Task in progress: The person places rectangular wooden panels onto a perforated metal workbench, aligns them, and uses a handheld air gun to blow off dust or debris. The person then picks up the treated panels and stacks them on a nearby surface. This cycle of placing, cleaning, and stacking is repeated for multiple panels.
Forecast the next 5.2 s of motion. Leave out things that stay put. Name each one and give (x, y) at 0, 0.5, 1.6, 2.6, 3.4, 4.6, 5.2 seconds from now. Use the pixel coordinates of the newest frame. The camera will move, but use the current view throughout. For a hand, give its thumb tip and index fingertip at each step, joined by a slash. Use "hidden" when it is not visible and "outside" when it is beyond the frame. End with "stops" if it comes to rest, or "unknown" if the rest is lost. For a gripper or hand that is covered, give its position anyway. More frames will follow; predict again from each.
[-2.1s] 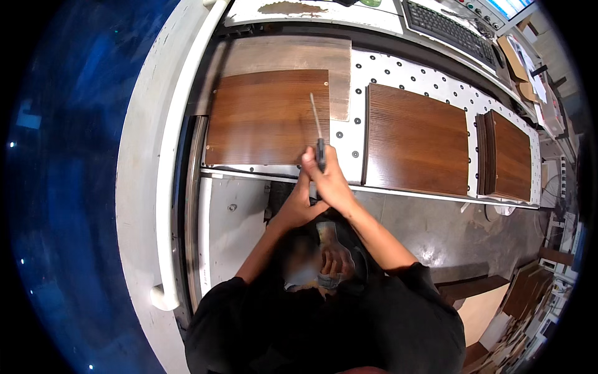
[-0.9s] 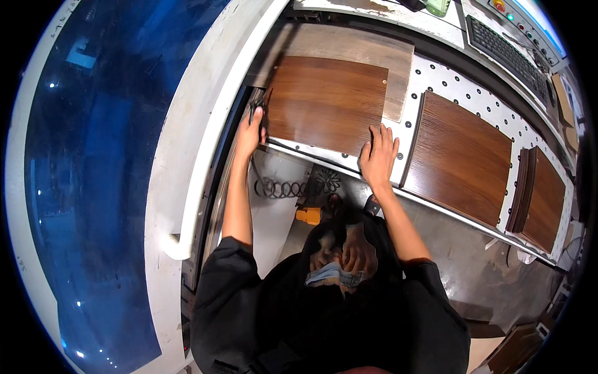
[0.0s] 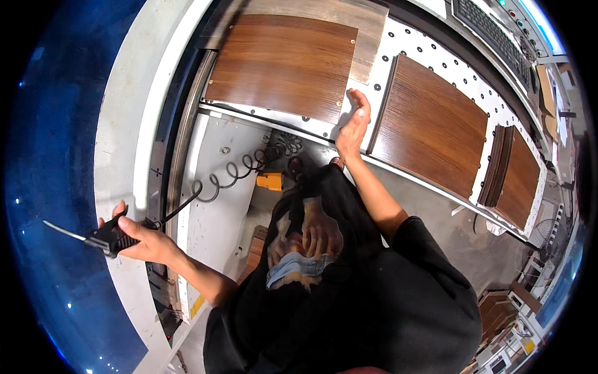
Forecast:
black air gun with coiled hose: (112, 238) (140, 230) stops
dark brown wooden panel: (283, 64) (283, 64) (390, 71) (421, 47) (435, 88) (458, 104) (470, 171)
left hand: (122, 216)/(105, 212) (212, 156)/(196, 137) (229, 101)/(222, 71) (220, 106)/(210, 57) (293, 201)/(285, 69) (314, 169)/(319, 91) (402, 165)/(400, 126)
right hand: (361, 109)/(357, 93) (332, 123)/(355, 106) (456, 198)/(473, 158) (459, 228)/(482, 187) (480, 223)/(485, 208) (472, 242)/(480, 225) (471, 244)/(477, 229)

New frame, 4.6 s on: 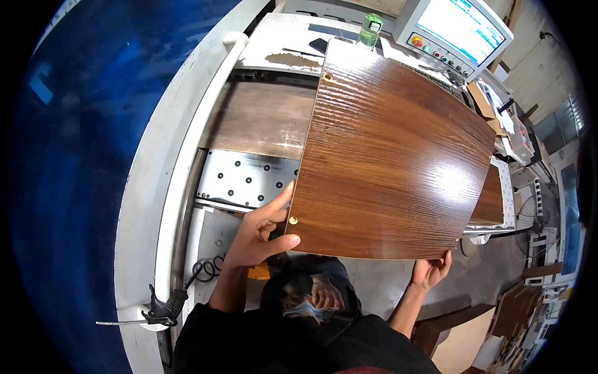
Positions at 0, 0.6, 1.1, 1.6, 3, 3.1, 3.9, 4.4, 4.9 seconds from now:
dark brown wooden panel: (392, 159) (423, 203) (473, 191) (474, 184) stops
dark brown wooden panel: (396, 178) (396, 178) (396, 178) (396, 178) (262, 129) (246, 125) (232, 108) (210, 109) (221, 112)
light beige wooden board: (262, 119) (262, 119) (262, 119) (262, 119) (262, 119) (262, 119) (272, 128) (257, 124) (264, 121)
left hand: (299, 239)/(290, 183) (366, 222)/(357, 192) (444, 217)/(437, 195) (325, 169)/(314, 149) (204, 140)/(187, 135) (213, 156)/(190, 154) (235, 141)/(207, 143) (205, 139)/(184, 141) (211, 141)/(189, 141)
right hand: (449, 255)/(450, 238) (453, 258)/(454, 245) (473, 218)/(480, 226) (478, 210)/(485, 221) (294, 158)/(308, 144) (289, 170)/(302, 154) (287, 181)/(290, 166) (283, 182)/(288, 164) (276, 162)/(278, 143)

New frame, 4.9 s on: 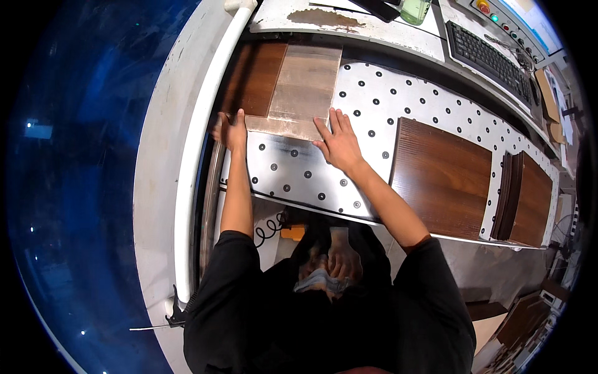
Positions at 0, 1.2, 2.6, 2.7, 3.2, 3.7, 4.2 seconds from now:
black air gun with coiled hose: (178, 315) (178, 315) (178, 315) (178, 315) (178, 315) (177, 299) (315, 241)
light beige wooden board: (301, 91) (311, 76) (302, 115) stops
left hand: (242, 110)/(218, 111) (238, 114)/(216, 115) (278, 163)/(256, 147) (279, 168)/(258, 152) (260, 258)/(241, 242) (184, 285)/(155, 302) (322, 249)/(325, 234)
right hand: (316, 141)/(319, 118) (260, 135)/(269, 106) (289, 174)/(294, 150) (289, 174)/(293, 150) (292, 174)/(296, 151) (292, 174)/(293, 153) (366, 163)/(356, 170)

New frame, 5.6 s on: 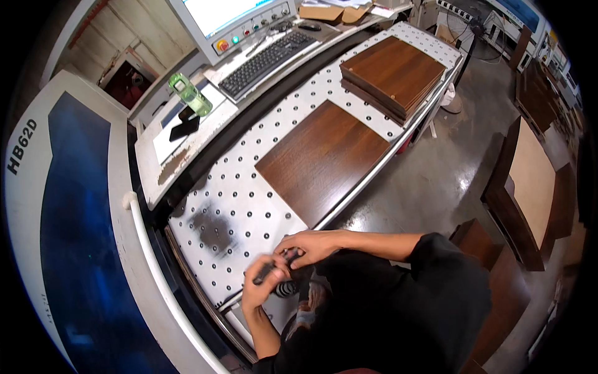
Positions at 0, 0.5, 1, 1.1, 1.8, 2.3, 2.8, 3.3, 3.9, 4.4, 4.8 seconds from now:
black air gun with coiled hose: (277, 264) (340, 199) (375, 225) (354, 249) (301, 291) (281, 207) (279, 216) (243, 262) (248, 297) (209, 302) (192, 248)
dark brown wooden panel: (162, 241) (162, 241) (162, 241) (162, 241) (162, 241) (162, 241) (162, 241) (162, 241) (186, 223) (217, 228) (219, 225)
left hand: (282, 273)/(282, 263) (307, 223)/(278, 201) (311, 216)/(283, 200) (311, 217)/(283, 199) (289, 242)/(282, 232) (251, 268)/(258, 265) (241, 266)/(234, 272) (249, 263)/(240, 259) (243, 303)/(253, 299) (208, 300)/(217, 304) (190, 249)/(201, 251)
right hand: (292, 269)/(277, 254) (337, 206)/(335, 196) (378, 234)/(373, 238) (365, 253)/(360, 258) (317, 283)/(317, 291) (281, 217)/(279, 226) (277, 224)/(281, 232) (253, 256)/(252, 242) (226, 229)/(215, 224) (277, 228)/(266, 223) (275, 231)/(264, 219)

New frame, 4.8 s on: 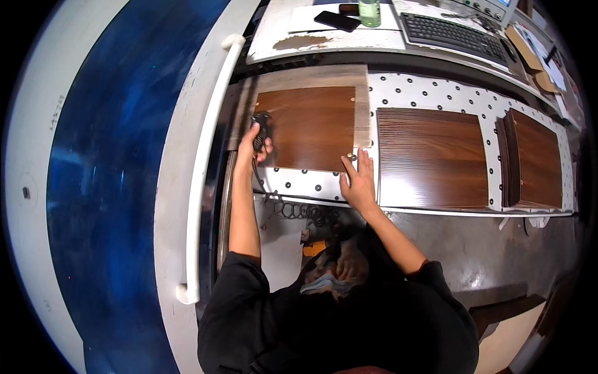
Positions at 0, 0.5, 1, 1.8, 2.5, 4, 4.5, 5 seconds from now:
black air gun with coiled hose: (261, 125) (239, 194) (184, 276) stops
dark brown wooden panel: (305, 127) (303, 128) (303, 128) (305, 137) (487, 164) (543, 160) stops
dark brown wooden panel: (433, 157) (433, 157) (433, 157) (433, 157) (433, 157) (433, 159) (374, 138) (273, 113)
light beige wooden board: (313, 78) (313, 78) (313, 78) (313, 78) (313, 78) (284, 106) (277, 108) (313, 107)
left hand: (259, 125)/(267, 134) (242, 200)/(242, 195) (189, 270)/(168, 285) (249, 146)/(242, 154) (441, 153)/(437, 153) (276, 138)/(253, 126) (265, 131)/(249, 125) (272, 145)/(247, 147)
right hand: (345, 174)/(346, 157) (347, 176)/(354, 154) (346, 190)/(362, 163) (348, 165)/(357, 162) (515, 236)/(516, 227) (471, 177)/(484, 170) (418, 155)/(429, 147) (339, 166)/(340, 152)

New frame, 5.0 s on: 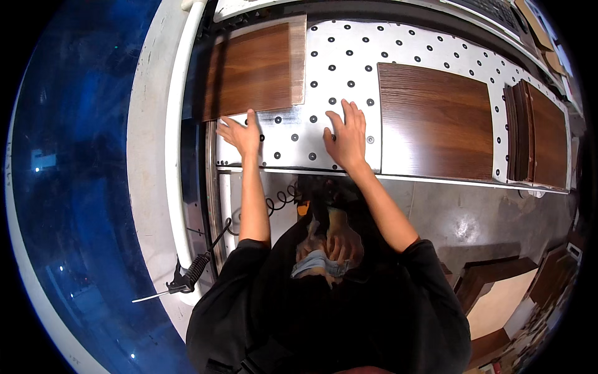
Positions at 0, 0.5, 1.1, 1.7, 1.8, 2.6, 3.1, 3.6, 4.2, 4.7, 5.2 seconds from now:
dark brown wooden panel: (249, 72) (230, 64) (223, 63) (221, 63) (220, 62) (221, 52) (231, 56) (238, 59) (198, 128) stops
light beige wooden board: (296, 62) (286, 62) (274, 62) (274, 58) (274, 57) (272, 49) (272, 62) stops
left hand: (251, 108)/(223, 115) (252, 89)/(221, 101) (232, 93)/(204, 103) (230, 100)/(204, 107) (229, 100)/(204, 107) (230, 99)/(206, 107) (234, 94)/(216, 101) (231, 89)/(208, 97) (252, 165)/(247, 150) unknown
right hand: (332, 128)/(332, 112) (331, 129)/(332, 114) (312, 119)/(318, 93) (293, 110)/(293, 85) (275, 115)/(274, 89) (248, 117)/(250, 91) (252, 115)/(250, 94) (282, 152)/(277, 129) (282, 154)/(279, 132) (299, 161)/(292, 143) (299, 162)/(292, 144)

